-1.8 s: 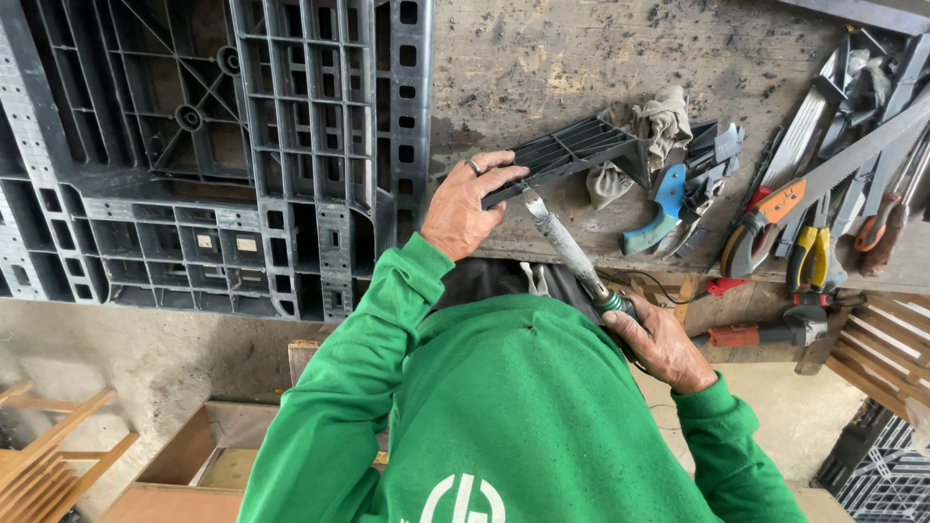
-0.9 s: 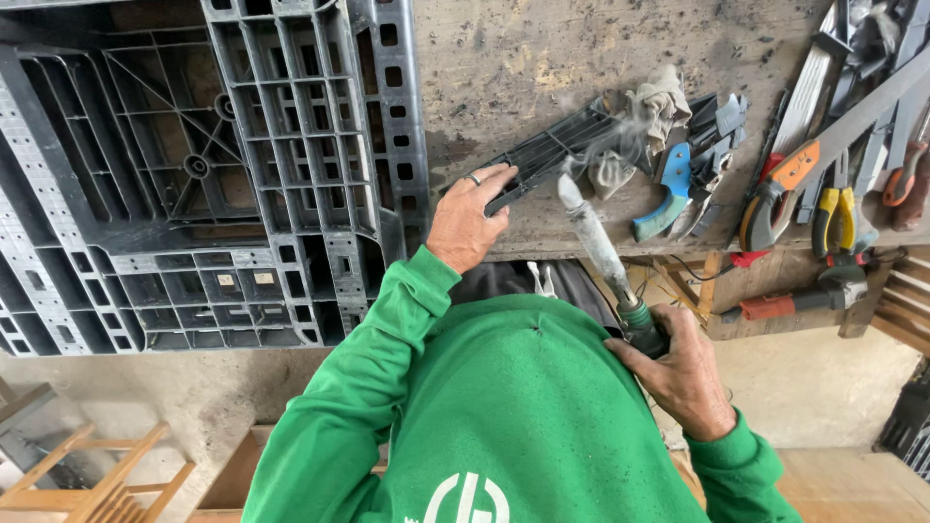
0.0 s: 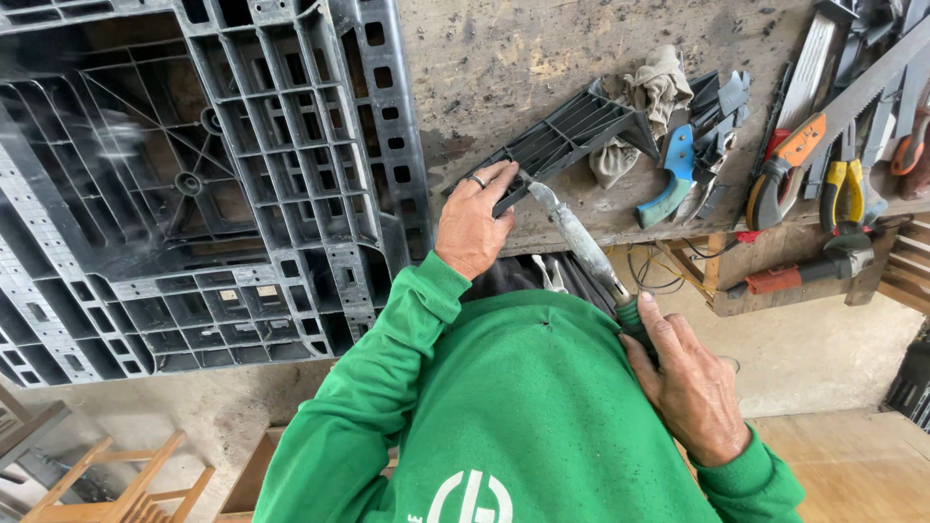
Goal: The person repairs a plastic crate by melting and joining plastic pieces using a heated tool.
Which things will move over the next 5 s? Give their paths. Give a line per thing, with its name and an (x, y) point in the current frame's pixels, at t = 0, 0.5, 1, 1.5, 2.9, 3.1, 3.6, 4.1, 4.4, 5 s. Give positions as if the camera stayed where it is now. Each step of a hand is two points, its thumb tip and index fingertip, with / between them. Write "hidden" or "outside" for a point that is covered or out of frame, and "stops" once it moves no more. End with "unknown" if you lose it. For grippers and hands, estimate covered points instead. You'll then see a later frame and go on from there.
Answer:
black ribbed plastic crate piece: (559, 139) (560, 138) (562, 138) (562, 139) (561, 137) (556, 136) (561, 147) (570, 158) (565, 161) (564, 152)
green-handled soldering iron: (600, 270) (597, 264) (591, 281) (592, 272) (589, 268) (627, 256) (743, 193) (770, 303) (750, 356) (677, 322)
right hand: (625, 345)/(644, 294) (621, 343)/(642, 292) (617, 354)/(633, 303) (614, 348)/(635, 297) (613, 344)/(634, 291) (652, 341)/(678, 283) (744, 285)/(792, 225) (782, 380)/(830, 326) (747, 427)/(795, 401) (759, 414)/(802, 379)

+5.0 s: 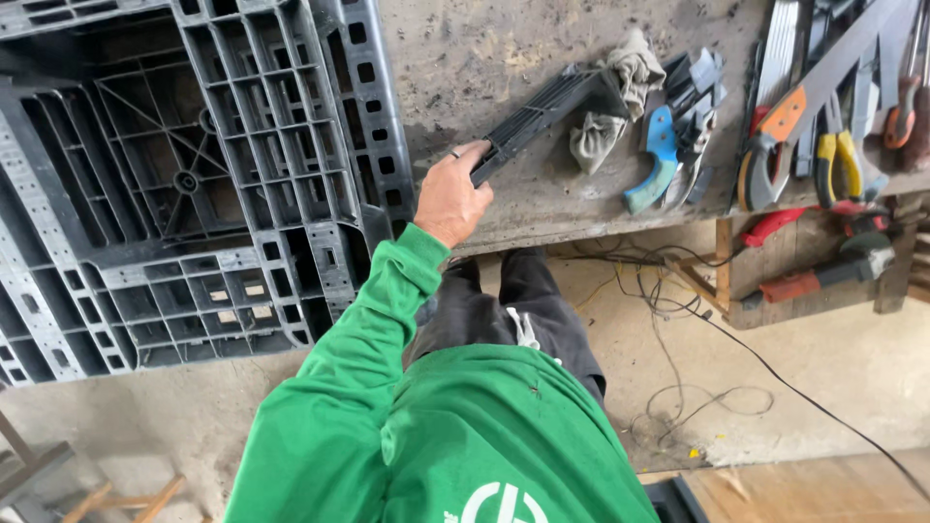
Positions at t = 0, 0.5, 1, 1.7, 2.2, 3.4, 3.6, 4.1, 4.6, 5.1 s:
black ribbed plastic crate piece: (532, 118) (536, 120) (536, 112) (532, 109) (529, 106) (528, 104) (526, 101) (513, 120) stops
green-handled soldering iron: (655, 274) (588, 246) (566, 239) (567, 225) (568, 213) (550, 220) (563, 211) (535, 225) (541, 218) (543, 223)
left hand: (486, 183)/(486, 144) (489, 186)/(489, 143) (486, 185)/(485, 139) (484, 183)/(479, 136) (482, 183)/(477, 136) (478, 180)/(476, 133) (475, 177)/(475, 140) (471, 189)/(476, 174) (471, 192)/(474, 181) (473, 194)/(476, 187)
right hand: (752, 367)/(790, 323) (612, 309)/(628, 257) (592, 306)/(605, 254) (590, 299)/(608, 240) (587, 288)/(610, 226) (571, 290)/(591, 232) (575, 282)/(597, 230) (561, 285)/(574, 234) (564, 277)/(576, 225) (572, 278)/(578, 230)

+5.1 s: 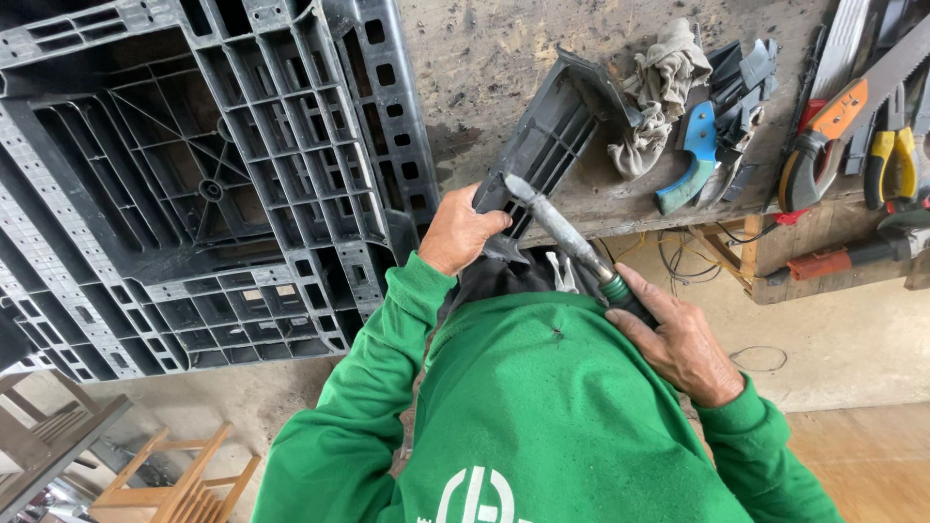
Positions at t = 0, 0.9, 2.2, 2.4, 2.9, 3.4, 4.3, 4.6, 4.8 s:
black ribbed plastic crate piece: (549, 137) (549, 136) (547, 138) (549, 140) (552, 141) (544, 134) (546, 137) (550, 157) (547, 151)
green-handled soldering iron: (584, 254) (591, 250) (586, 248) (582, 254) (579, 257) (595, 261) (592, 266) (649, 231) (630, 233)
left hand: (507, 220)/(510, 208) (504, 217)/(505, 202) (503, 219)/(506, 206) (503, 222)/(505, 205) (503, 220)/(504, 207) (496, 217)/(491, 170) (505, 221)/(495, 172) (503, 210)/(505, 205) (500, 182)/(502, 173)
right hand: (614, 317)/(622, 263) (619, 315)/(629, 259) (612, 314)/(623, 258) (612, 315)/(622, 259) (610, 319)/(619, 264) (627, 339)/(643, 275) (627, 338)/(645, 276) (654, 312)/(677, 260) (638, 305)/(655, 259)

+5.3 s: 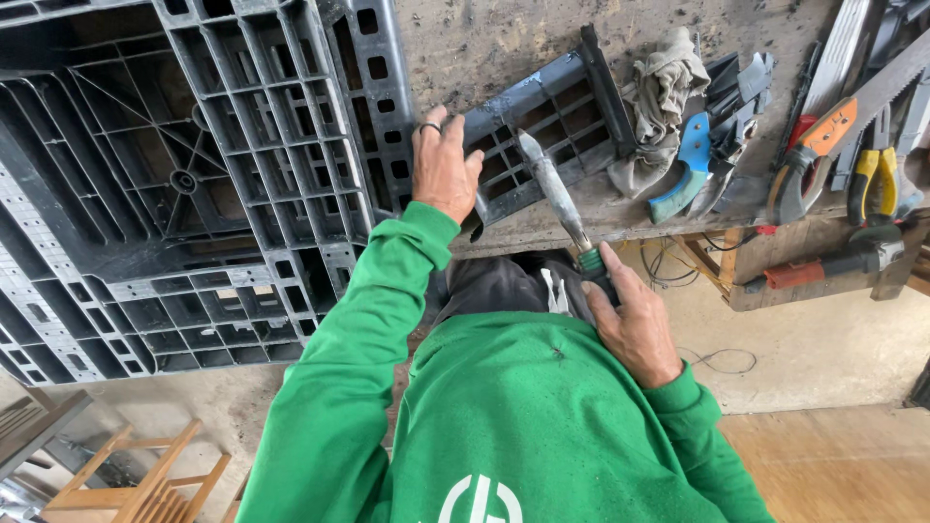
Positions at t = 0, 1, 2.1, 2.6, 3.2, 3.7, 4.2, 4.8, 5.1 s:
green-handled soldering iron: (573, 222) (556, 222) (549, 229) (548, 228) (539, 203) (536, 189) (539, 184) (539, 164) (553, 209)
right hand: (588, 289)/(603, 241) (571, 286)/(587, 237) (562, 285)/(582, 235) (563, 294)/(581, 244) (553, 268)/(572, 217) (551, 254)/(571, 201) (558, 248)/(575, 196) (563, 226)/(576, 174) (575, 272)/(588, 222)

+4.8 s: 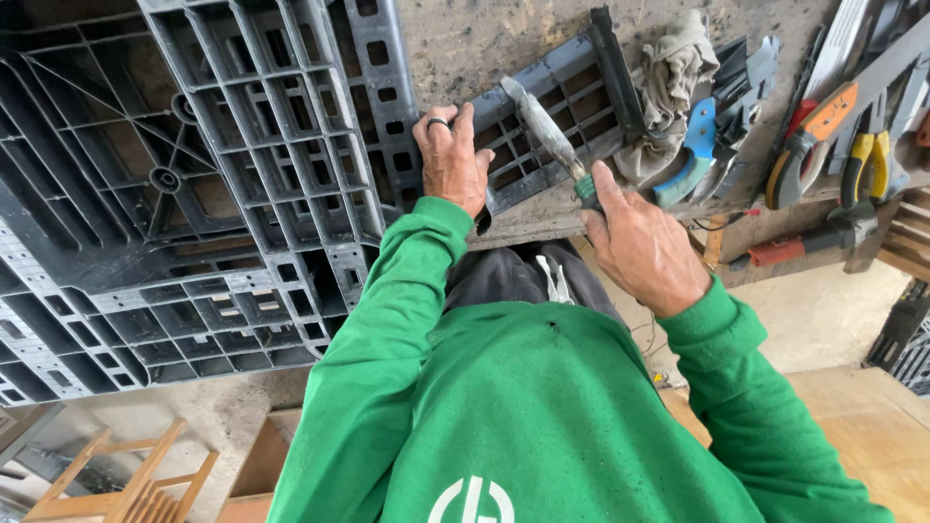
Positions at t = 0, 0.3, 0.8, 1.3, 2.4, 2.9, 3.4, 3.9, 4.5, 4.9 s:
black ribbed plastic crate piece: (548, 122) (547, 120) (535, 114) (525, 108) (536, 103) (556, 55) stops
green-handled soldering iron: (564, 154) (574, 200) (597, 262) (599, 258) (583, 223) (718, 155) outside outside outside outside
left hand: (489, 157)/(469, 107) (490, 157)/(470, 107) (515, 210)/(496, 161) (514, 206)/(495, 164) (516, 200)/(497, 154) (635, 146)/(643, 119) outside outside outside unknown
right hand: (590, 219)/(603, 164) (598, 265)/(611, 214) (614, 322)/(628, 275) (616, 316)/(632, 268) (592, 292)/(616, 242) (675, 241)/(708, 201) outside outside outside outside

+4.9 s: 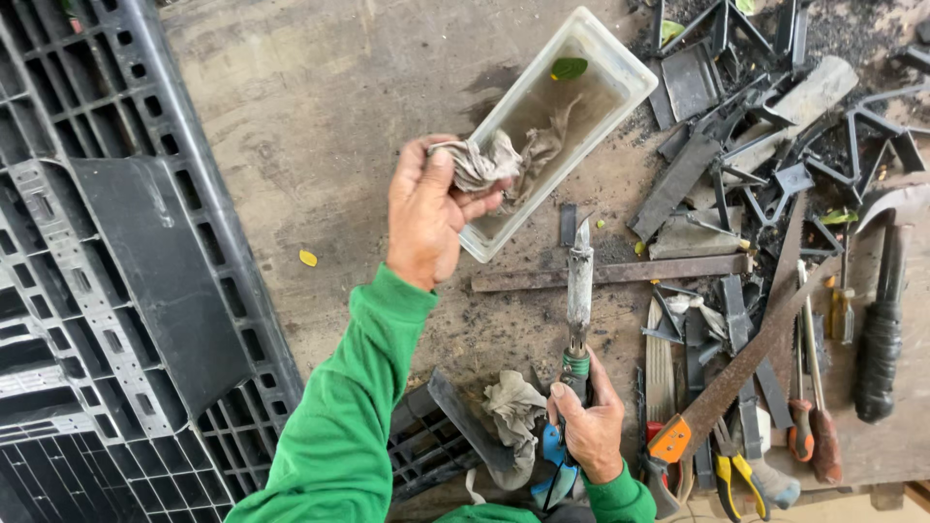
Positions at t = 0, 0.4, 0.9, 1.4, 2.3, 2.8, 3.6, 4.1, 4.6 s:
green-handled soldering iron: (578, 323) (578, 318) (575, 323) (580, 335) (474, 487) outside outside outside outside
small wet gray rag: (477, 163) (527, 141) (462, 163) (491, 163) (336, 446) (367, 419) (356, 436) (336, 444) (339, 440)
left hand: (445, 148)/(457, 138) (513, 170)/(518, 157) (467, 166)/(463, 157) (489, 131)/(503, 145) (323, 474)/(310, 446) (342, 435)/(348, 422) (338, 459)/(341, 449) (323, 466)/(318, 455) (324, 462)/(317, 451)
right hand: (556, 384)/(575, 341) (553, 382)/(573, 341) (553, 391)/(573, 347) (558, 401)/(575, 355) outside/(483, 510) outside outside outside outside

